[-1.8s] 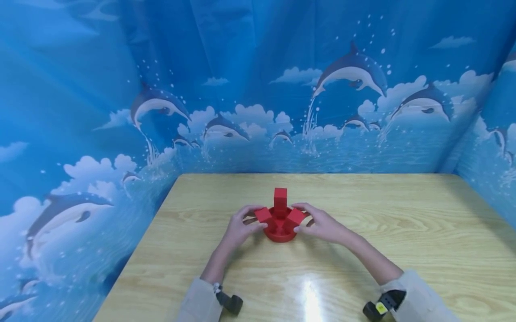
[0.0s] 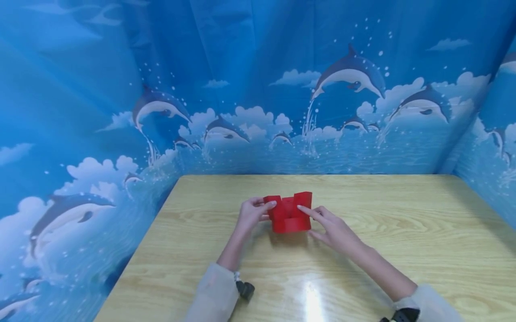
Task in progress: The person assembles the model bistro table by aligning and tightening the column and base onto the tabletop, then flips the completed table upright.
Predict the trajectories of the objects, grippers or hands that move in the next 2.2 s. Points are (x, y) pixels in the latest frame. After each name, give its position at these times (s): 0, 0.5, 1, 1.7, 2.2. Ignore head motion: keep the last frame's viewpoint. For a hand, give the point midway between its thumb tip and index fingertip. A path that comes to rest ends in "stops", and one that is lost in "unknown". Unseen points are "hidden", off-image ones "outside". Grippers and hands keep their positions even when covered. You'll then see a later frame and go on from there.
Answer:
red three-legged round model table: (289, 215) (290, 218) (298, 214) (302, 212) (307, 215)
left hand: (269, 200) (270, 202) (280, 212) (285, 203) (290, 203)
right hand: (303, 223) (299, 223) (304, 215) (315, 200) (321, 206)

